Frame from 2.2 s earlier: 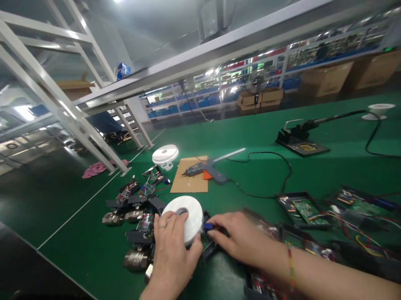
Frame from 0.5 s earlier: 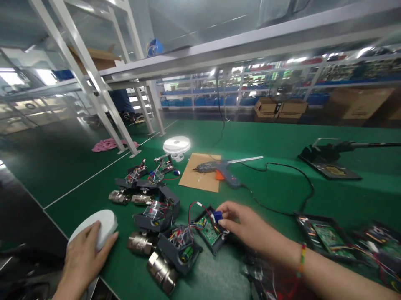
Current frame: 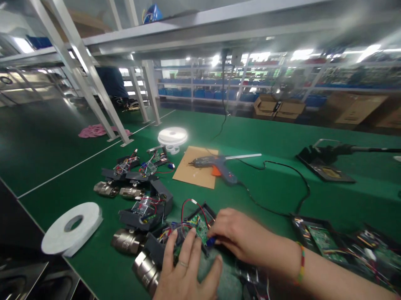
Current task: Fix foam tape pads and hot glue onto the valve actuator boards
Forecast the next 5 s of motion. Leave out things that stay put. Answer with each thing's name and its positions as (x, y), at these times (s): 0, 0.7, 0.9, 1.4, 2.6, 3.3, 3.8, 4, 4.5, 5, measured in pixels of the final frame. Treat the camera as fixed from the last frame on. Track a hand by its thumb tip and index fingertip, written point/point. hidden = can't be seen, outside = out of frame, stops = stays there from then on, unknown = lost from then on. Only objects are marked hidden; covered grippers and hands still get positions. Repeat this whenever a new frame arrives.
valve actuator with wired circuit board: (170, 242) (174, 236) (173, 237) (169, 240) (178, 241) (176, 267) (190, 264) (196, 263) (211, 259) (211, 259)
valve actuator with wired circuit board: (147, 212) (147, 212) (147, 212) (147, 212) (147, 212) (147, 214) (148, 214) (149, 213) (145, 217) (145, 223)
left hand: (217, 278)/(222, 262) (208, 259)/(214, 250) (210, 256)/(212, 249) (206, 249)/(211, 250) (219, 264)/(212, 233) (152, 225)/(127, 203) (154, 224)/(134, 203) (154, 224)/(133, 204) (146, 232)/(129, 203) (133, 236)/(127, 200)
right hand: (216, 240)/(211, 244) (214, 245)/(208, 251) (213, 243)/(204, 246) (218, 241)/(215, 246) (232, 227)/(239, 237) (165, 261)/(172, 243) unknown

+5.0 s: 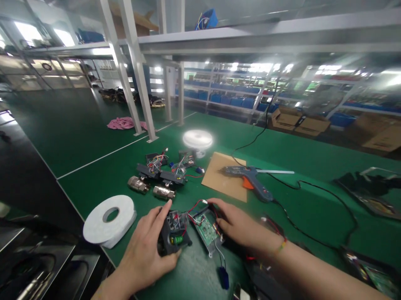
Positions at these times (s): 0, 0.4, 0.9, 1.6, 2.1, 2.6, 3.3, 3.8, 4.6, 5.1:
left hand: (170, 240)/(168, 202) (206, 284)/(211, 274) (203, 272)/(212, 265) (196, 263)/(198, 254) (192, 262)/(194, 246) (188, 261)/(192, 246) (140, 252)/(142, 228) (88, 232)/(86, 225) (109, 222)/(113, 211) (132, 214)/(122, 202)
right hand: (220, 222)/(207, 204) (223, 224)/(211, 203) (230, 245)/(210, 241) (214, 246)/(215, 245) (226, 218)/(237, 238) (220, 256)/(212, 256) (213, 237)/(212, 235) (212, 228)/(215, 227) (212, 220)/(210, 223) (213, 220)/(212, 226)

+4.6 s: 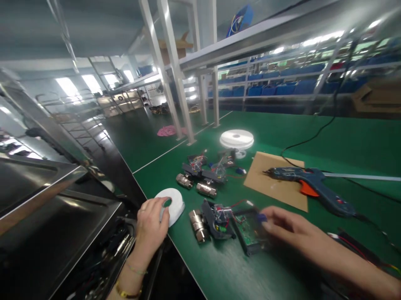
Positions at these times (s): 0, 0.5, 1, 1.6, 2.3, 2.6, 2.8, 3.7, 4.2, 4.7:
white foam tape roll: (168, 206) (166, 204) (165, 205) (220, 217) (230, 214) (231, 214) (234, 216) (168, 200) stops
valve actuator with wired circuit board: (224, 222) (223, 221) (223, 221) (248, 230) (253, 232) (254, 232) (253, 228) (225, 222) (224, 221) (221, 222)
left hand: (167, 208)/(168, 200) (181, 206)/(173, 195) (176, 209)/(174, 198) (235, 236)/(235, 211) (245, 234)/(247, 210) (248, 235)/(250, 212) (252, 234)/(256, 212) (180, 204)/(174, 194) (263, 256)/(264, 246) (248, 259)/(259, 258)
right hand: (259, 221)/(257, 226) (261, 221)/(259, 228) (261, 222)/(261, 228) (270, 234)/(269, 235) (273, 242)/(269, 238) (271, 240)/(267, 238) (271, 242)/(268, 243) (268, 228)/(269, 226) (261, 217)/(261, 217) (260, 239)/(256, 239)

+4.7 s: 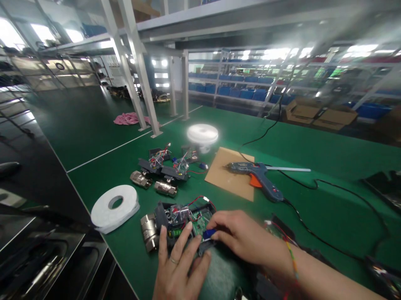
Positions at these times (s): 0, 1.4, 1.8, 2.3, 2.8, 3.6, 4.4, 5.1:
valve actuator with wired circuit board: (179, 222) (179, 220) (178, 220) (183, 223) (220, 239) (219, 231) stops
valve actuator with wired circuit board: (177, 171) (177, 171) (177, 171) hidden hidden (182, 169) (166, 211) (170, 206)
left hand: (198, 262)/(210, 256) (198, 258)/(204, 246) (202, 257)/(206, 248) (168, 224)/(172, 200) (215, 251)/(212, 220) (185, 175)/(170, 162) unknown
right hand: (214, 236)/(209, 236) (215, 246)/(214, 248) (213, 245)/(216, 252) (228, 227)/(228, 226) (248, 218)/(257, 219) (203, 158)/(202, 150) (192, 184)/(192, 182) (214, 191)/(212, 194)

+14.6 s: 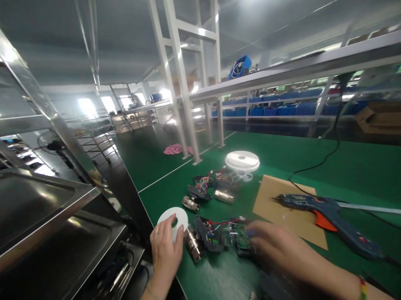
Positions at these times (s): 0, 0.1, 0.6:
white foam tape roll: (172, 223) (172, 224) (162, 220)
left hand: (182, 230)/(178, 218) (177, 228)/(174, 216) (173, 228)/(169, 219)

